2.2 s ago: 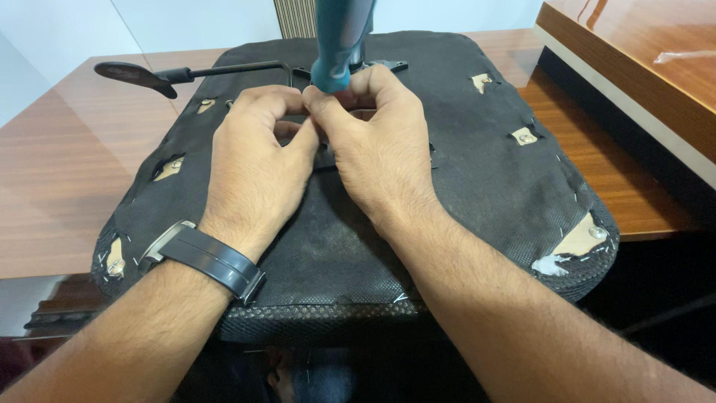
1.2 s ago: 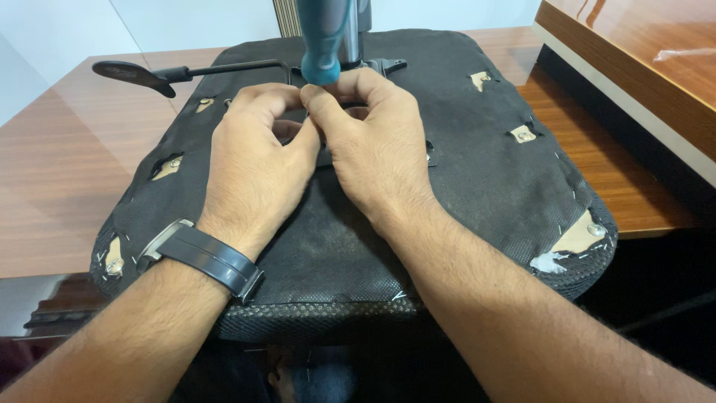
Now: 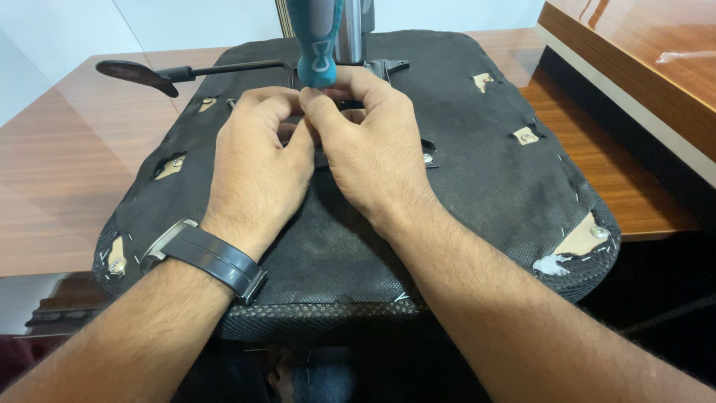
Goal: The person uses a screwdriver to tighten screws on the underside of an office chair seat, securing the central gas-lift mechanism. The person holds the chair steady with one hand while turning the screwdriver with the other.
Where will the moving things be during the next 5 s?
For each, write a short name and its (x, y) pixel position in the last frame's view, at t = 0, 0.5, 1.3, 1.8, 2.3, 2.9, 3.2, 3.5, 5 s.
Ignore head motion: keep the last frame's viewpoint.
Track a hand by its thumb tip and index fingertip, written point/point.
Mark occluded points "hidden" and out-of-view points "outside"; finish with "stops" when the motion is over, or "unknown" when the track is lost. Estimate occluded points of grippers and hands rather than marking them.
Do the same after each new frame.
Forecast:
right hand: (310, 94)/(311, 92) (309, 95)/(308, 95) (315, 93)/(311, 105) (303, 100)/(303, 109) (313, 96)/(308, 104) stops

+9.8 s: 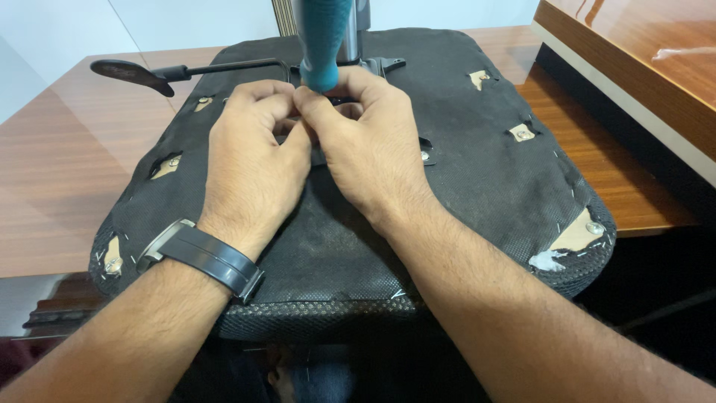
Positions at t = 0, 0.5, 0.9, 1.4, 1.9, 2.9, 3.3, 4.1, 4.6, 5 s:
right hand: (304, 93)/(307, 94) (309, 92)/(317, 98) (308, 96)/(318, 104) (311, 97)/(316, 104) (320, 92)/(311, 88) (312, 93)/(313, 102) (314, 93)/(315, 97) (307, 95)/(319, 100) (312, 95)/(317, 98) (316, 96)/(314, 98)

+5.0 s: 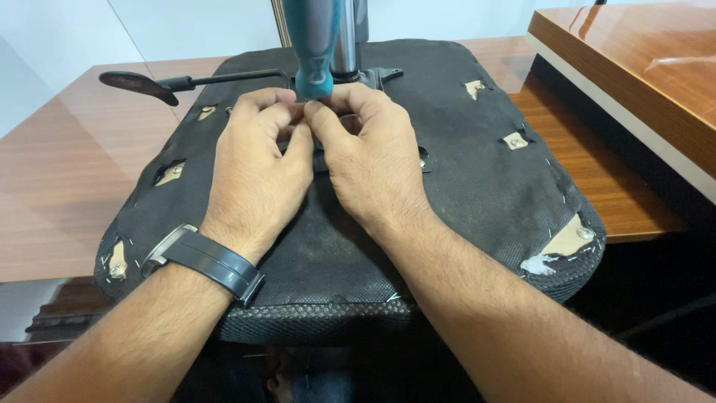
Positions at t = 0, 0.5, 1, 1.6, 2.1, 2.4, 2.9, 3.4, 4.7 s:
teal and grey screwdriver: (314, 60) (319, 65) (322, 66) (324, 68) (311, 65) (324, 71) (319, 64) (320, 63) (339, 69)

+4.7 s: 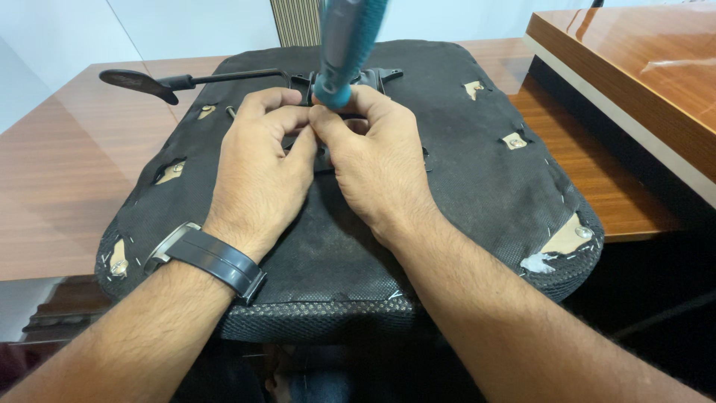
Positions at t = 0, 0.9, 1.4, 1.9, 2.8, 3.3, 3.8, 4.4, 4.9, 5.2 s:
teal and grey screwdriver: (339, 68) (340, 72) (333, 69) (326, 66) (321, 68) (339, 67) (336, 72) (336, 73) (332, 72) (321, 66)

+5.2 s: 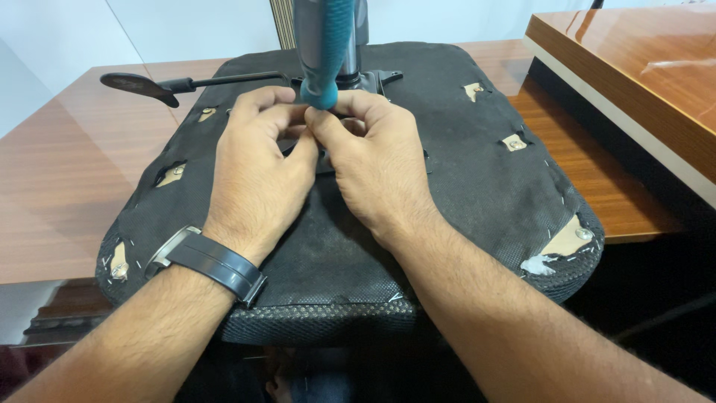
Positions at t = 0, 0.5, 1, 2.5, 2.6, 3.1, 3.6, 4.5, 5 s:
teal and grey screwdriver: (321, 68) (315, 67) (317, 65) (321, 69) (326, 69) (324, 68) (328, 73) (340, 78) (343, 75)

